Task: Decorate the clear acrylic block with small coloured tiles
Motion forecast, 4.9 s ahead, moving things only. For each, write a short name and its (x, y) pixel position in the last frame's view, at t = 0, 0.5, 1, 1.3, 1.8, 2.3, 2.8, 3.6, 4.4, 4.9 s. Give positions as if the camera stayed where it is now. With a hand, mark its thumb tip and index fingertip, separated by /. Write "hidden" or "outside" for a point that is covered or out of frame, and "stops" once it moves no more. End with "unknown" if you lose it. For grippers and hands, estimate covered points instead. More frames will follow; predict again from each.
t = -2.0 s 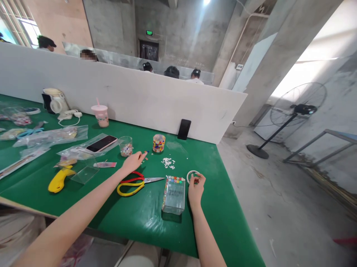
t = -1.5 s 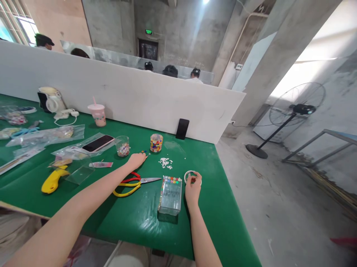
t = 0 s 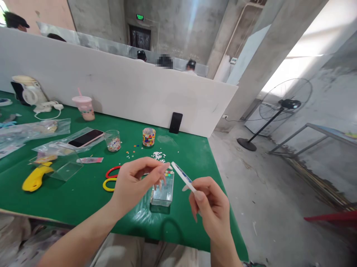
white tape roll: (184, 177) (184, 184) (179, 179) (185, 180) (191, 195) (186, 198) (177, 190) (175, 196) (179, 200) (178, 200)
left hand: (164, 166)/(166, 173) (167, 168)/(175, 166) (163, 167)/(174, 163) (167, 176)/(171, 155) (176, 202)/(181, 173) (174, 195)/(171, 186) (160, 191)/(162, 185) (154, 208)/(160, 210) (160, 213)/(162, 221) (164, 222)/(167, 216)
right hand: (193, 190)/(189, 194) (195, 195)/(187, 196) (193, 190)/(185, 192) (201, 199)/(190, 199) (219, 218)/(194, 216) (216, 196)/(200, 220) (200, 181)/(190, 195) (207, 182)/(187, 195) (206, 184)/(186, 183) (197, 178)/(188, 195)

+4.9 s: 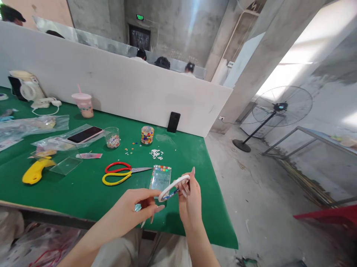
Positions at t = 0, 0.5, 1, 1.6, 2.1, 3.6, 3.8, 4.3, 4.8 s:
white tape roll: (175, 188) (167, 191) (182, 181) (186, 175) (187, 174) (163, 194) (163, 195) (170, 194) (168, 188)
left hand: (162, 207)/(165, 202) (152, 197)/(156, 201) (141, 164)/(141, 168) (137, 143)/(135, 141) (141, 143)/(140, 140) (166, 172)/(155, 183) (161, 175)/(153, 184) (164, 174)/(156, 184) (165, 172)/(160, 181)
right hand: (192, 169)/(184, 185) (183, 179)/(174, 188) (196, 175)/(187, 188) (198, 169)/(191, 184) (199, 169)/(191, 184) (164, 222)/(157, 198) (167, 236)/(156, 203) (180, 233)/(170, 205) (165, 212)/(156, 204)

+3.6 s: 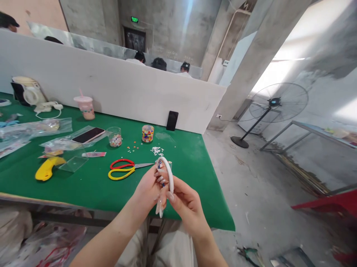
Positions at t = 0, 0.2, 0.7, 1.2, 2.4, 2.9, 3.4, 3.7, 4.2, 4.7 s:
left hand: (168, 161)/(159, 170) (164, 165)/(157, 171) (165, 164)/(160, 170) (167, 162)/(162, 169) (152, 170)/(152, 181) (155, 172)/(153, 182) (156, 171)/(154, 182) (155, 171)/(155, 183) (157, 171)/(154, 184) (158, 173)/(157, 183)
right hand: (168, 194)/(161, 176) (171, 202)/(161, 180) (181, 201)/(172, 181) (169, 192)/(161, 185) (158, 182)/(153, 178) (159, 184)/(161, 181) (161, 182)/(160, 183) (162, 179)/(159, 183) (162, 178)/(159, 183) (163, 177)/(157, 180)

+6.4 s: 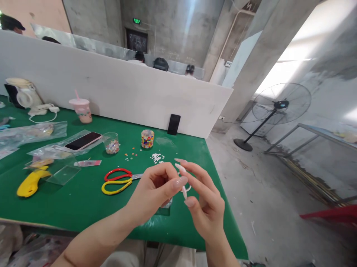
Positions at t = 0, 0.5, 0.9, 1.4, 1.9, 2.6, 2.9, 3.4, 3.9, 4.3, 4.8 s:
small blue tile: hidden hidden (185, 152) (181, 151) (179, 151) (179, 151) (181, 152) (181, 150) (188, 148) (184, 158) (183, 169)
left hand: (183, 177)/(170, 193) (185, 152)/(184, 162) (175, 162)/(180, 168) (174, 158)/(179, 158) (171, 156)/(174, 165) (171, 157)/(174, 164) (173, 158)/(175, 163) (172, 158)/(175, 161) (168, 153)/(170, 157) (187, 160)/(182, 167) (176, 168)/(175, 182)
right hand: (183, 196)/(181, 170) (184, 160)/(175, 155) (183, 152)/(180, 150) (180, 150)/(177, 148) (180, 150)/(176, 148) (181, 148)/(171, 147) (184, 147)/(174, 148) (186, 146)/(176, 146) (191, 144)/(183, 148) (186, 154)/(178, 156) (189, 164)/(177, 165)

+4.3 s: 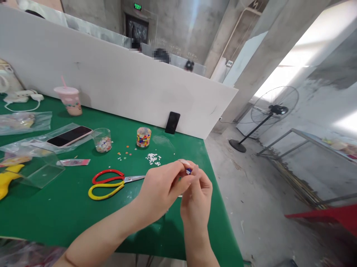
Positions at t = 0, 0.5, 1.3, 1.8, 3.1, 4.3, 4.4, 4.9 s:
small blue tile: (189, 171) (189, 189) hidden hidden hidden hidden hidden (172, 193)
clear acrylic block with coloured tiles: (158, 198) (158, 198) (158, 198) (158, 198) (158, 198) (158, 198) (158, 198) (159, 210)
left hand: (192, 174)/(186, 181) (180, 186)/(177, 202) (135, 157)/(133, 155) (137, 159)/(136, 159) (139, 161)/(137, 161) (145, 158)/(146, 158) (154, 167)/(155, 163) (171, 203)/(169, 186)
right hand: (192, 167)/(182, 168) (197, 182)/(181, 182) (168, 181)/(164, 178) (171, 182)/(167, 175) (172, 175)/(165, 175) (174, 176)/(163, 174) (177, 175)/(164, 175) (187, 178)/(175, 174)

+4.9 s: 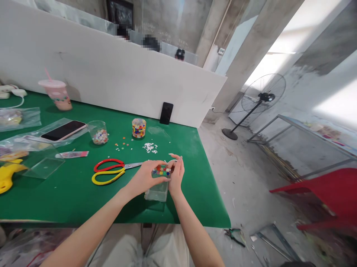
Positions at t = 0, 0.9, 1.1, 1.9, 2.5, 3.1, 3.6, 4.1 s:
left hand: (168, 179)/(166, 166) (168, 180)/(168, 175) (168, 180)/(166, 175) stops
right hand: (180, 158)/(170, 156) (176, 156)/(168, 161) (176, 155)/(167, 161) (175, 155)/(167, 162) (172, 154)/(166, 159) (173, 154)/(165, 161) (171, 154)/(166, 157) (170, 155)/(165, 159)

